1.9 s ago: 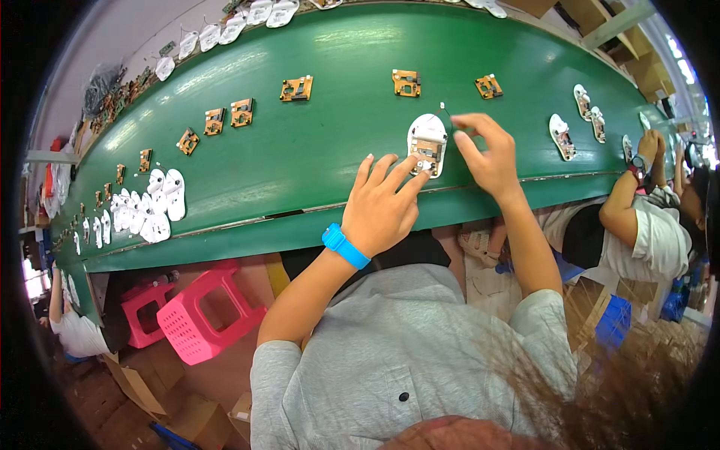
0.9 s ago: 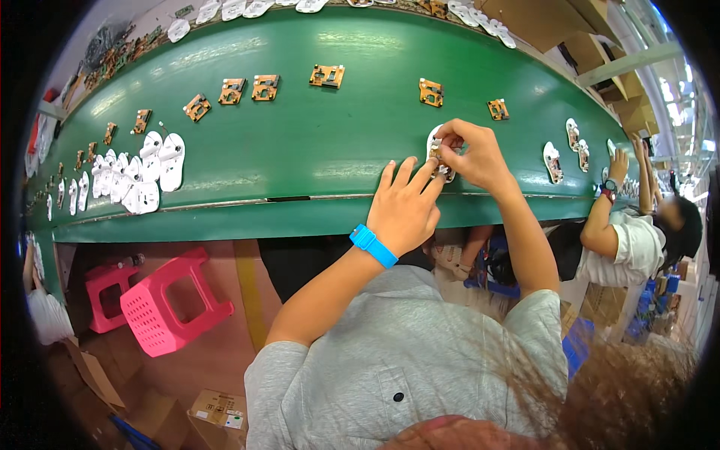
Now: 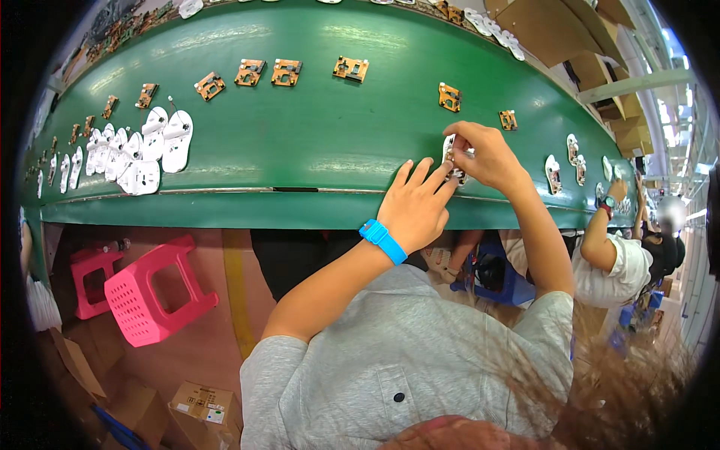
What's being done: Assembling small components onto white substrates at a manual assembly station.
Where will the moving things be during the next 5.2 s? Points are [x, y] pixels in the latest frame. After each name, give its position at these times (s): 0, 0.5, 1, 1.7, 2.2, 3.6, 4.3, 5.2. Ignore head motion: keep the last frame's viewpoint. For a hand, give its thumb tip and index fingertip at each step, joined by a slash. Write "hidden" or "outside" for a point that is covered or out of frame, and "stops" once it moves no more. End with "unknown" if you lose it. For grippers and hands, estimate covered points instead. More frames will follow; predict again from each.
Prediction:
white mouse base with circuit board: [454, 160] [445, 157] [519, 163] stops
white plastic mouse base: [177, 141] [177, 141] [186, 135] [311, 140] [325, 144] [328, 144] stops
orange circuit board: [507, 119] [507, 119] [507, 119] [507, 116] [388, 153] [361, 124] [360, 122] [351, 122]
left hand: [440, 205]/[455, 178] [436, 203]/[449, 175] [189, 136]/[170, 129] [343, 172]/[339, 152] [318, 180]/[317, 149] [325, 150]/[337, 138] [321, 153]/[321, 147] [310, 157]/[320, 144]
right hand: [457, 153]/[447, 135] [448, 151]/[437, 128] [536, 150]/[538, 131] [498, 124]/[509, 107] [395, 173]/[392, 135] [366, 144]/[366, 103] [363, 141]/[363, 101] [354, 142]/[355, 103]

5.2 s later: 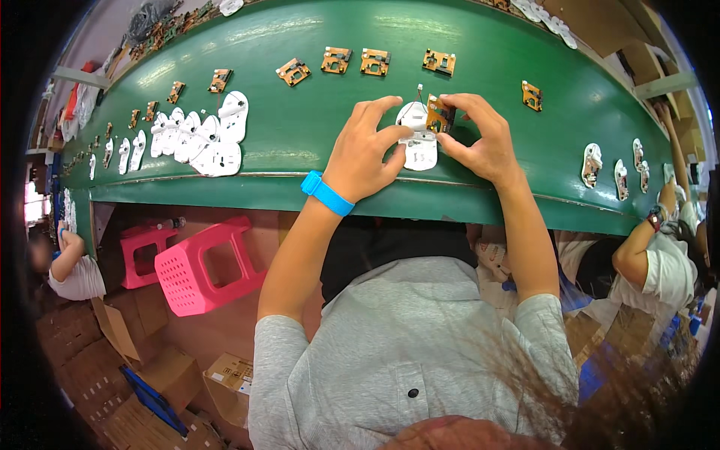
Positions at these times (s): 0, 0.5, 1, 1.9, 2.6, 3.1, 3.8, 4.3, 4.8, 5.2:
orange circuit board: [440, 115] [422, 146] [418, 145] [419, 149] [421, 151] [423, 147] [423, 147] [429, 147] stops
left hand: [398, 147]/[409, 134] [379, 161]/[386, 147] [401, 186]/[419, 161] [399, 194]/[420, 165] [405, 192]/[421, 166] [407, 189]/[422, 168] [410, 190]/[428, 164] [412, 189]/[428, 163] stops
right hand: [442, 134]/[443, 97] [431, 162]/[420, 124] [429, 163]/[417, 141] [454, 168]/[436, 154] [448, 142]/[434, 126] [426, 98]/[421, 96] [418, 132]/[406, 125] [421, 134]/[421, 131] stops

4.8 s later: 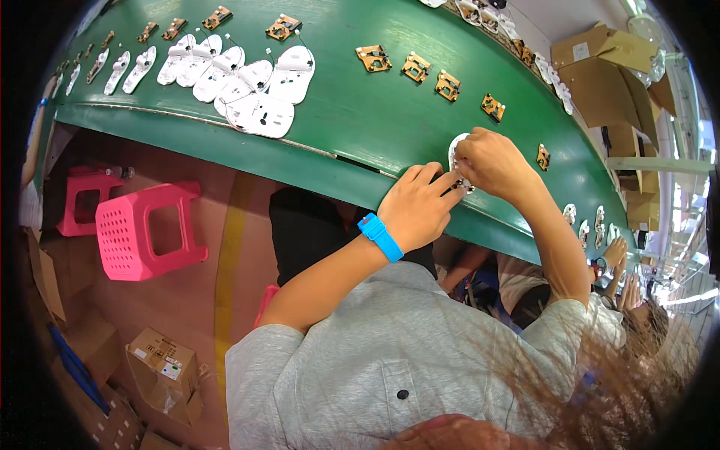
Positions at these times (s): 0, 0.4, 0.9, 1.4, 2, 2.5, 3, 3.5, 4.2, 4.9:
white plastic mouse base: [461, 163] [459, 164] [459, 166] [459, 164] [464, 165] [466, 161] [467, 162] [465, 163] [535, 190] [535, 190]
orange circuit board: [462, 177] [460, 177] [459, 178] [459, 177] [465, 177] [465, 171] [466, 170] [465, 174] [535, 197] [535, 197]
white plastic mouse base: [260, 115] [260, 115] [260, 115] [260, 115] [260, 115] [260, 115] [260, 115] [260, 115] [284, 121] [374, 130]
white plastic mouse base: [291, 75] [291, 75] [291, 75] [291, 75] [291, 75] [291, 75] [291, 75] [291, 75] [291, 75] [342, 86]
orange circuit board: [543, 157] [543, 157] [543, 157] [543, 157] [543, 157] [543, 157] [543, 157] [543, 157] [543, 157] [526, 150]
left hand: [442, 209]/[462, 190] [442, 210]/[461, 191] [440, 209]/[461, 190] [440, 212]/[461, 192] [443, 211]/[465, 191] [437, 213]/[462, 191] [438, 220]/[464, 192] [240, 124]/[220, 105] [262, 123]/[253, 92] [352, 128]/[375, 108]
right hand: [464, 164]/[466, 161] [463, 165]/[464, 162] [459, 161]/[453, 148] [459, 168]/[448, 147] [464, 165]/[453, 143] [478, 181]/[485, 168] [473, 182]/[482, 172] [467, 172]/[488, 144] [529, 187]/[551, 175] [516, 156]/[526, 141]

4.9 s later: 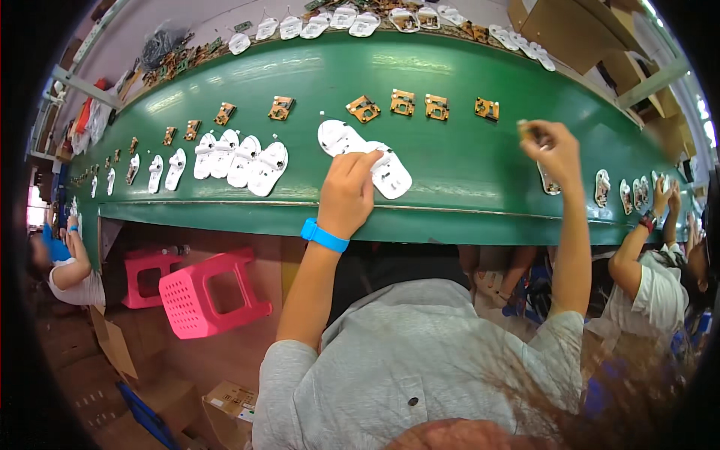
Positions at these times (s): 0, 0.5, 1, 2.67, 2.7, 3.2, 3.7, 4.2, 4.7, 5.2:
white plastic mouse base: [385, 170] [373, 164] [363, 163] [401, 166] stops
white plastic mouse base: [343, 143] [332, 141] [323, 141] stops
orange circuit board: [532, 134] [466, 169] [463, 168] [463, 168] [463, 168] [465, 169] [418, 175] [406, 176] stops
left hand: [366, 174]/[377, 152] [338, 161]/[340, 144] [324, 160]/[324, 147] [387, 178]/[392, 170] [387, 179]/[391, 170] [373, 194]/[375, 178] [381, 200]/[386, 180] [382, 203]/[388, 183] [389, 213]/[399, 195] [394, 213]/[400, 196]
right hand: [525, 144]/[530, 125] [475, 183]/[474, 159] [372, 194]/[380, 149] [460, 143]/[459, 133] [460, 144]/[459, 134] [476, 183]/[474, 152] [439, 190]/[424, 158] [427, 190]/[407, 166] [426, 192]/[406, 170] [419, 192]/[408, 168]

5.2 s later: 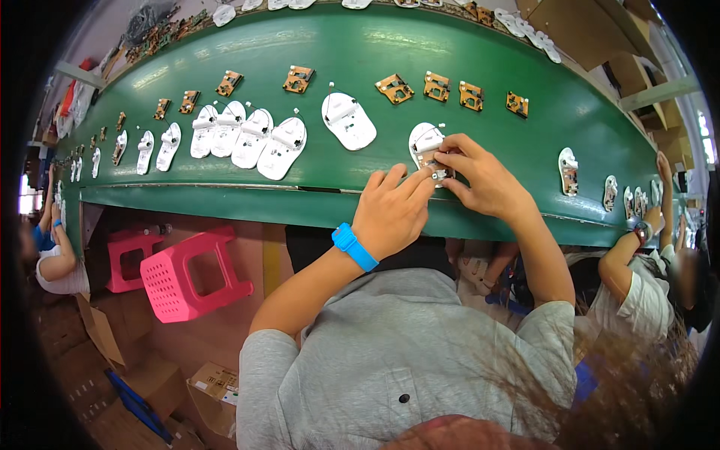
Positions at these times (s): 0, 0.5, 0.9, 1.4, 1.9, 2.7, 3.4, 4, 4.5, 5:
left hand: [419, 203]/[428, 185] [414, 207]/[423, 188] [411, 210]/[430, 189] [411, 215]/[434, 190] [416, 218]/[436, 191] [412, 223]/[432, 191] [407, 233]/[428, 200] [401, 219]/[422, 193] [400, 222]/[426, 194] [403, 222]/[430, 193]
right hand: [446, 183]/[436, 157] [449, 189]/[440, 169] [454, 188]/[441, 173] [463, 196]/[446, 181] [463, 196]/[448, 182] [447, 198]/[426, 172] [433, 205]/[420, 177] [467, 192]/[448, 174] [461, 209]/[443, 189] [463, 204]/[447, 190]

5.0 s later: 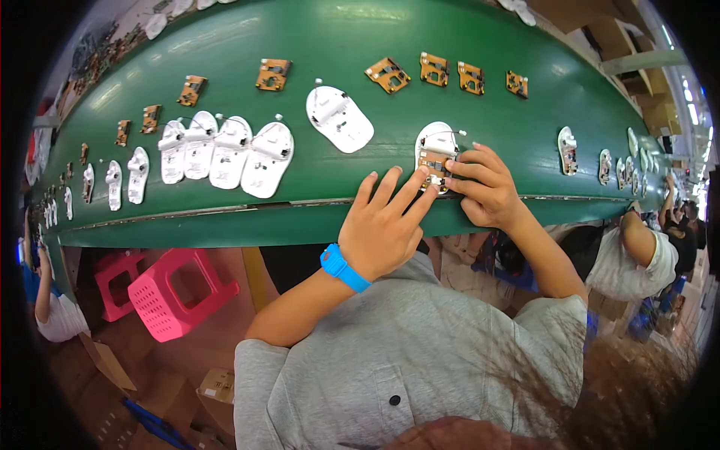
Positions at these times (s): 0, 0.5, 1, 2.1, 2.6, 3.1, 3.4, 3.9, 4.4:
white plastic mouse base: [436, 157] [433, 158] [430, 159] [427, 172] [428, 167] [425, 168] [487, 152] [497, 152] [497, 152]
orange circuit board: [435, 170] [431, 170] [432, 171] [432, 180] [431, 180] [468, 167] [486, 160] [494, 158] [494, 158]
left hand: [407, 221]/[434, 187] [406, 215]/[429, 185] [406, 213]/[431, 185] [416, 216]/[438, 183] [417, 218]/[439, 185] [413, 217]/[432, 185] [372, 178]/[374, 155] [341, 127]/[334, 126] [325, 147]/[324, 141]
right hand: [466, 193]/[449, 181] [452, 127]/[450, 106] [438, 139]/[431, 132] [431, 154]/[420, 136] [432, 155]/[415, 138] [430, 157]/[412, 140] [493, 137]/[484, 122] [392, 146]/[391, 131] [377, 159]/[373, 150]

